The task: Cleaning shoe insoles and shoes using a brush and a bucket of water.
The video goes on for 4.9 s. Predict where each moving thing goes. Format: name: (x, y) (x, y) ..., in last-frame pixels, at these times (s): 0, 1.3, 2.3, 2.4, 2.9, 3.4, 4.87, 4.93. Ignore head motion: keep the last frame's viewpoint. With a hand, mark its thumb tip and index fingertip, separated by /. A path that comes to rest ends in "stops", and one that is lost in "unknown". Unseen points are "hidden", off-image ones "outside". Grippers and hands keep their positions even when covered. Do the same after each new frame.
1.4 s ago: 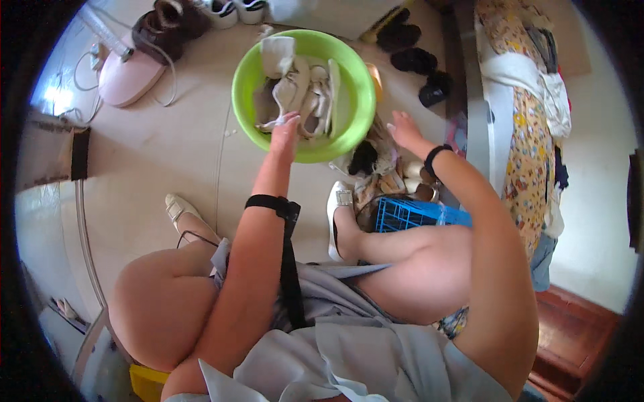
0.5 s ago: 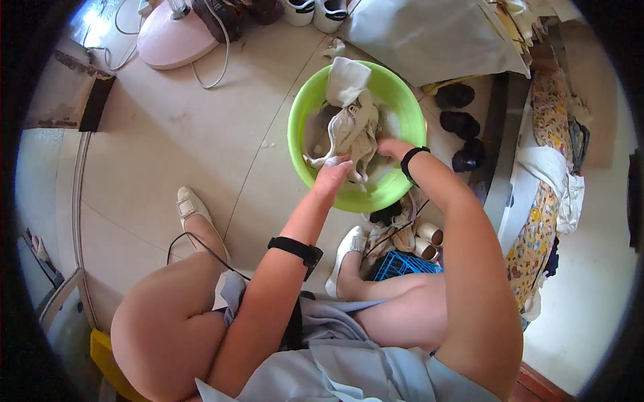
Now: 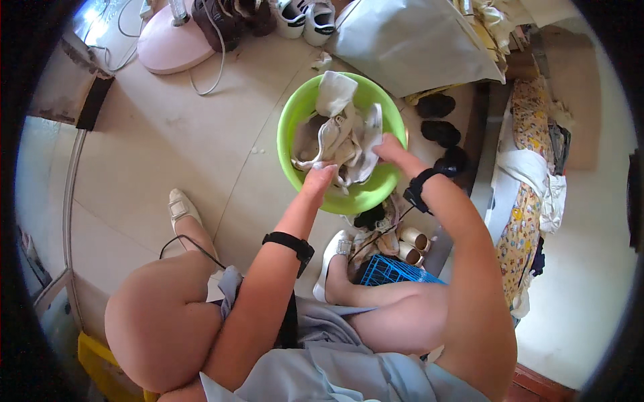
left hand: (338, 166)/(341, 163) (339, 164)/(341, 163) (326, 154)/(331, 157) (325, 154)/(329, 157) (326, 157)/(324, 159) (319, 154)/(327, 156) (331, 162)/(320, 159) (332, 158)/(322, 156)
right hand: (372, 150)/(374, 146) (369, 155)/(367, 156) (332, 189)/(332, 188) (331, 189)/(328, 186) (321, 186)/(319, 181) (323, 177)/(324, 182) (319, 188)/(311, 181) (322, 188)/(313, 182)

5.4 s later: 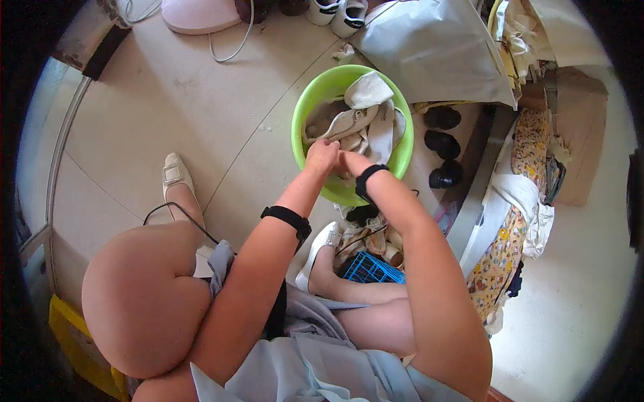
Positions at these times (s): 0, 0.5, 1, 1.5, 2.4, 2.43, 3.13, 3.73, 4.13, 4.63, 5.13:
white sneaker: (345, 118) (326, 118) (326, 118) (327, 120) (364, 128) (365, 128) (351, 133) (360, 163) (369, 162) (359, 156) (350, 137)
pair of white insoles: (382, 133) (382, 133) (382, 133) (361, 139) hidden hidden hidden (360, 121) stops
left hand: (340, 143)/(338, 146) (321, 135)/(330, 137) (322, 149)/(324, 149) (319, 149)/(309, 142) (351, 172)/(348, 161) (353, 172)/(349, 162) (366, 165)/(365, 143) (375, 168)/(359, 156) (365, 161)/(347, 149) (351, 136)/(346, 147) (358, 158)/(364, 145)
right hand: (334, 160)/(326, 156) (319, 141)/(316, 148) (363, 135)/(369, 138) (367, 140)/(379, 130) (380, 143)/(375, 145) (382, 143)/(377, 145) (360, 157)/(368, 143) (379, 142)/(377, 149) (393, 141)/(389, 150) (372, 156)/(380, 164) (350, 179)/(362, 183)

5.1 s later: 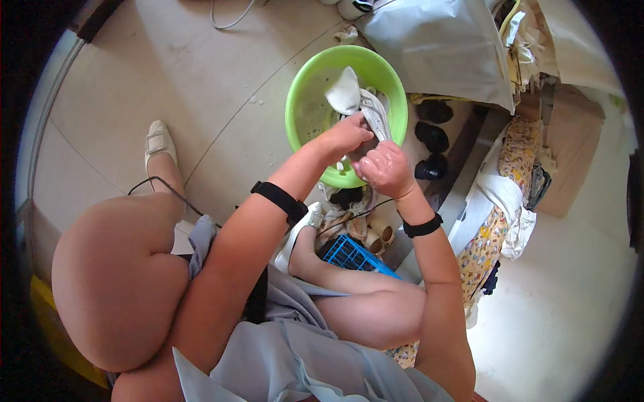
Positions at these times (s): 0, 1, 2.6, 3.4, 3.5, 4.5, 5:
pair of white insoles: (381, 102) hidden (368, 129) (374, 109) (373, 109) (359, 138) (371, 104)
left hand: (368, 141)/(375, 129) (367, 166)/(376, 125) (337, 126)/(340, 117) (339, 139)/(344, 105) (340, 138)/(345, 103) (342, 163)/(342, 152) (354, 126)/(347, 117)
right hand: (358, 162)/(370, 168) (384, 128)/(390, 132) (364, 134)/(366, 133) (379, 116)/(375, 109) (378, 116)/(374, 108) (381, 124)/(361, 127) (348, 136)/(340, 129)

